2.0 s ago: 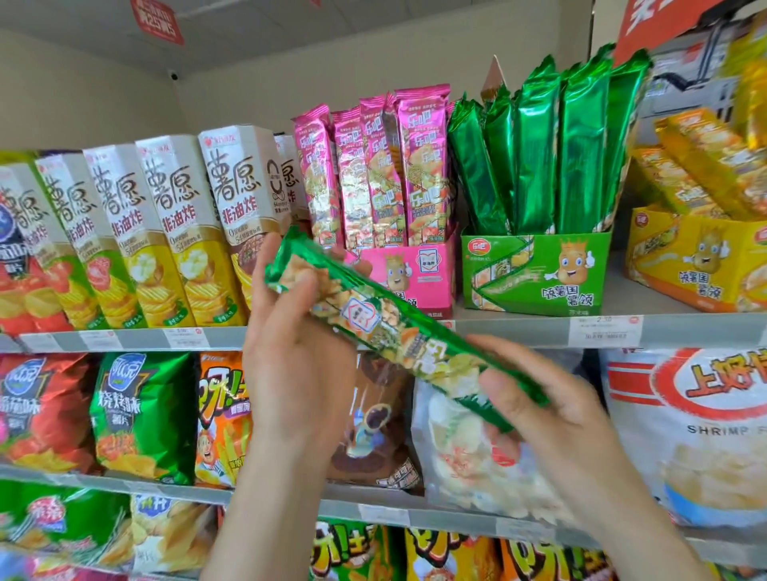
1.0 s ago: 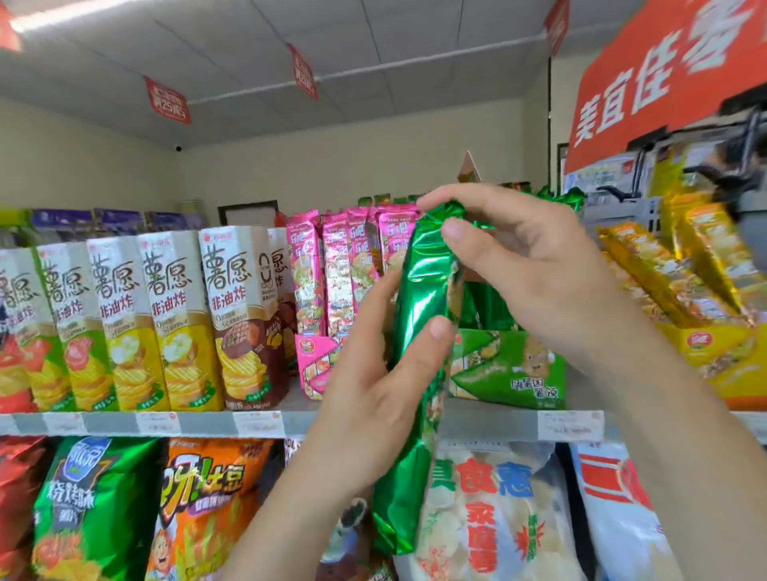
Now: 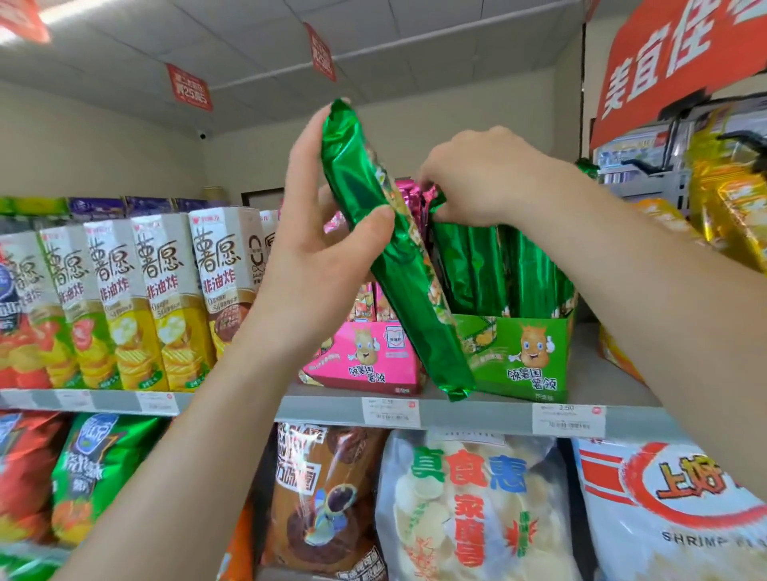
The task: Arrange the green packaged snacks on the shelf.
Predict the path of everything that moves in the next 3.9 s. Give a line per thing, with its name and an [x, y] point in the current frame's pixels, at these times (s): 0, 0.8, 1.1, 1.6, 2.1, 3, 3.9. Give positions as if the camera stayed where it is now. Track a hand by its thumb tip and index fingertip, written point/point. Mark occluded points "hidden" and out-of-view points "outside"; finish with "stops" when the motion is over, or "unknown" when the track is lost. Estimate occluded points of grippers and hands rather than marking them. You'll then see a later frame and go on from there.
green foil snack pack: [398, 252] [460, 258] [459, 266] [462, 269] [489, 271] stops
green foil snack pack: [536, 278] [536, 278] [536, 278] [536, 278] [536, 278] [745, 70] [722, 414]
left hand: [382, 209]/[344, 104] [461, 224]/[459, 157] [459, 222]/[452, 188] [484, 221]/[466, 182] [510, 264]/[490, 256] [488, 320]/[511, 291] [700, 556]/[654, 492]
right hand: [435, 211]/[428, 196] [474, 228]/[471, 175] [463, 219]/[468, 154] [540, 241]/[579, 185] [522, 304]/[555, 293] [675, 163]/[692, 82] [695, 462]/[742, 366]

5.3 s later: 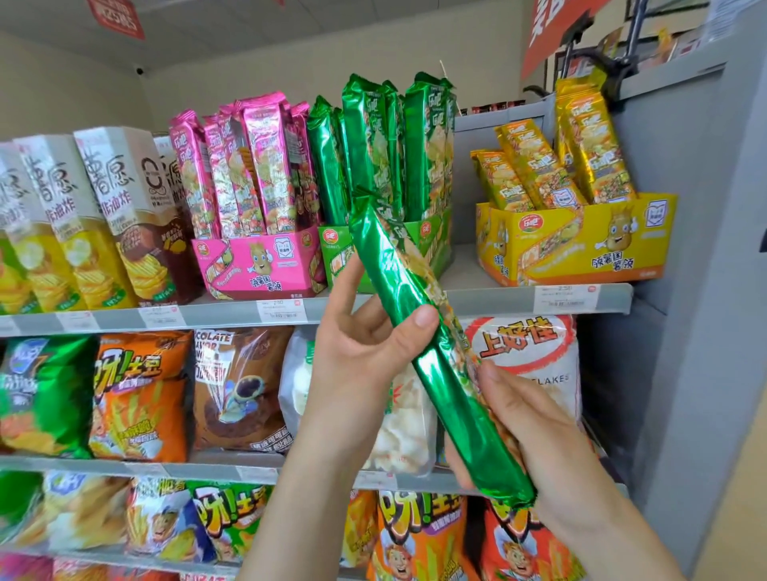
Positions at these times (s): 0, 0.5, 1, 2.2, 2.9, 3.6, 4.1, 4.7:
green foil snack pack: [441, 347] [447, 385] [439, 348] [393, 282] [387, 252] [362, 163] [384, 100] [406, 171]
left hand: [436, 316]/[381, 248] [367, 260]/[392, 238] [360, 255]/[385, 259] [400, 267]/[390, 232] [388, 222]/[401, 225] [366, 146]/[368, 124] [398, 40]/outside [401, 96]/[405, 86]
right hand: [474, 368]/[442, 390] [503, 374]/[473, 407] [498, 380]/[462, 359] [476, 389]/[462, 329] [435, 401]/[461, 406] [396, 268]/[424, 247] [388, 177]/[400, 149] [396, 209]/[421, 183]

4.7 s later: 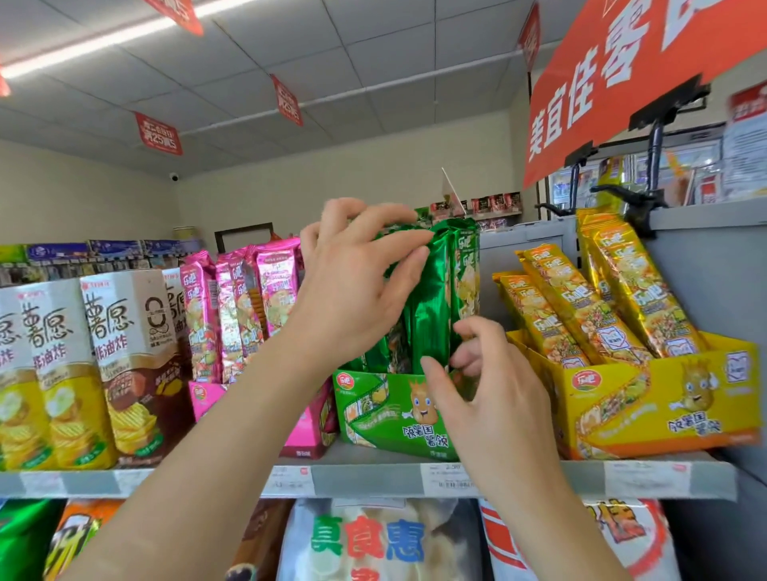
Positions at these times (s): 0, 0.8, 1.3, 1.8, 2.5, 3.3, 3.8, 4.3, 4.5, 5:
green foil snack pack: hidden [341, 275] [212, 432] [150, 568] [127, 550] [90, 532] [63, 541] [50, 530] [59, 528] [81, 477]
left hand: [425, 248]/[428, 233] [362, 268]/[289, 197] [226, 390]/[127, 353] [71, 434]/[132, 400] [155, 548]/[171, 495] [72, 571]/[146, 505] [92, 556]/[125, 516] [81, 549]/[115, 515] [82, 548]/[125, 506] [110, 508]/[132, 451]
right hand: [422, 361]/[449, 330] [429, 358]/[451, 341] [233, 560]/[273, 422] outside/[156, 564] outside outside/[155, 537] outside/[143, 551] outside/[160, 539] outside/[152, 552] outside

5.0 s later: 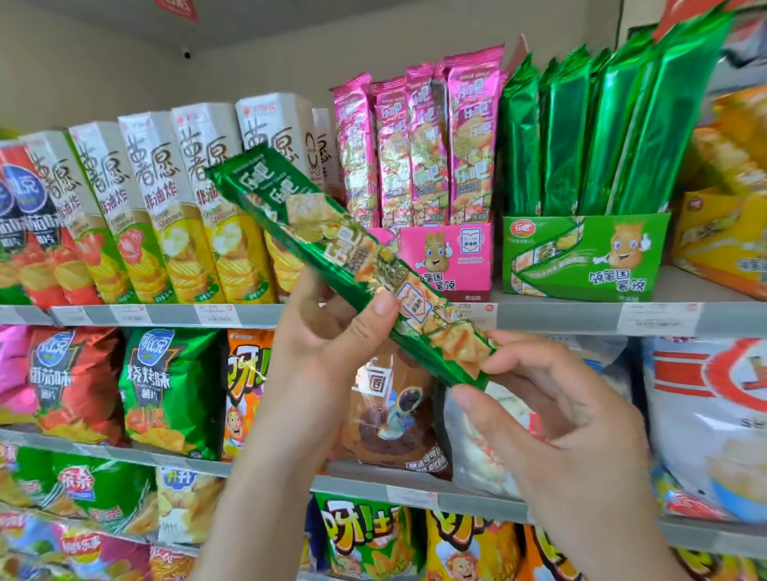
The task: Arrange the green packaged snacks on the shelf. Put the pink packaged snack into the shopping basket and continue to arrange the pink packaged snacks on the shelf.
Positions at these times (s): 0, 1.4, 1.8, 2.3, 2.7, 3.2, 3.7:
green foil snack pack: [357, 270] [576, 148] hidden hidden hidden hidden hidden
green cardboard display box: [581, 256] [580, 260] [594, 256] [636, 259] [608, 261] [600, 264] [610, 258]
yellow cardboard display box: [723, 243] [723, 243] [723, 243] [723, 243] outside outside outside
left hand: [391, 297]/[379, 258] [606, 126]/[587, 44] [577, 225]/[602, 142] [578, 232]/[570, 216] [486, 275]/[521, 245] [516, 253]/[532, 232] [424, 259]/[411, 230]
right hand: [463, 397]/[481, 368] [627, 243]/[646, 226] [587, 253]/[645, 217] [759, 227]/outside [736, 246]/[713, 209] [739, 240]/[717, 218] [572, 228]/[554, 188]

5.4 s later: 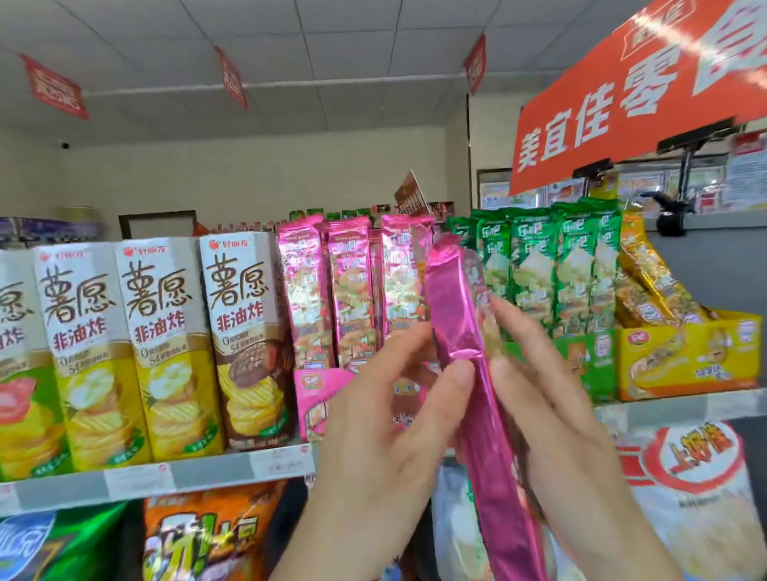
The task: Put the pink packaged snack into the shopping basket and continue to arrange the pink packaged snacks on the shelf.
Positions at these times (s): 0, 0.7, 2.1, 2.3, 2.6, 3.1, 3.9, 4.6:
pink foil snack pack: [485, 413] [488, 495] [385, 381] [398, 374] [414, 368] [424, 331] [503, 452] [545, 407]
left hand: [478, 367]/[482, 331] [405, 319]/[434, 347] [409, 383]/[371, 336] [447, 392]/[423, 364] [484, 438]/[447, 382] [527, 460]/[482, 401] [504, 544]/[522, 497] [557, 555]/[517, 445]
right hand: [493, 371]/[478, 302] [461, 445]/[432, 359] outside/[451, 463] outside/[475, 461] [464, 569]/[485, 456] [469, 520]/[513, 477] [537, 402]/[497, 341] [552, 299]/[579, 255]

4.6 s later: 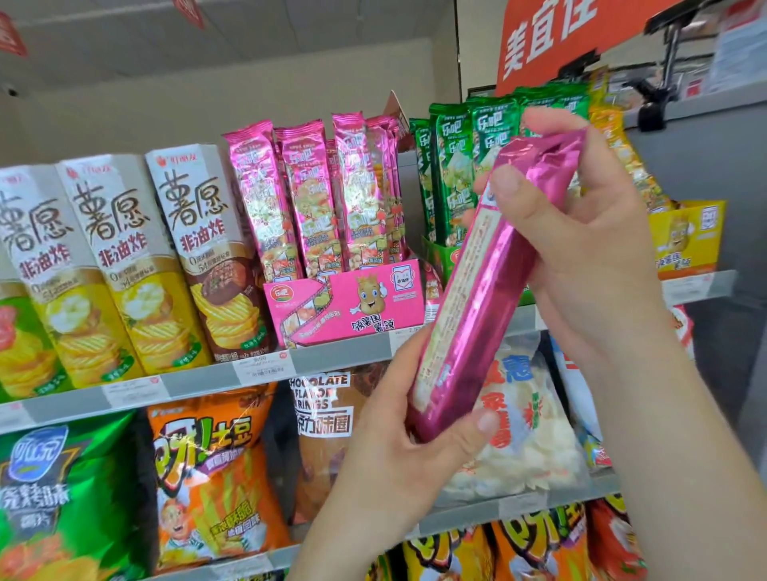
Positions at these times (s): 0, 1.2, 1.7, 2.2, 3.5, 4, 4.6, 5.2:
pink foil snack pack: [491, 287] [601, 187] [613, 173] [599, 106] [399, 131] [386, 208] [377, 190] [377, 190]
torn pink foil snack pack: [361, 198] [361, 198] [363, 190] [352, 202] [314, 172] [312, 162] [299, 199] [353, 362]
left hand: [493, 405]/[465, 324] [435, 286]/[449, 256] [419, 244]/[421, 241] [358, 186]/[361, 174] [309, 64]/[290, 20] [288, 37]/outside [186, 81]/[187, 82] [279, 210]/[257, 277]
right hand: [488, 172]/[519, 126] [624, 124]/[682, 77] [647, 123]/[698, 86] [658, 56]/[622, 51] [338, 56]/[370, 1] [360, 133]/[359, 122] [334, 254]/[321, 187] [406, 400]/[382, 314]

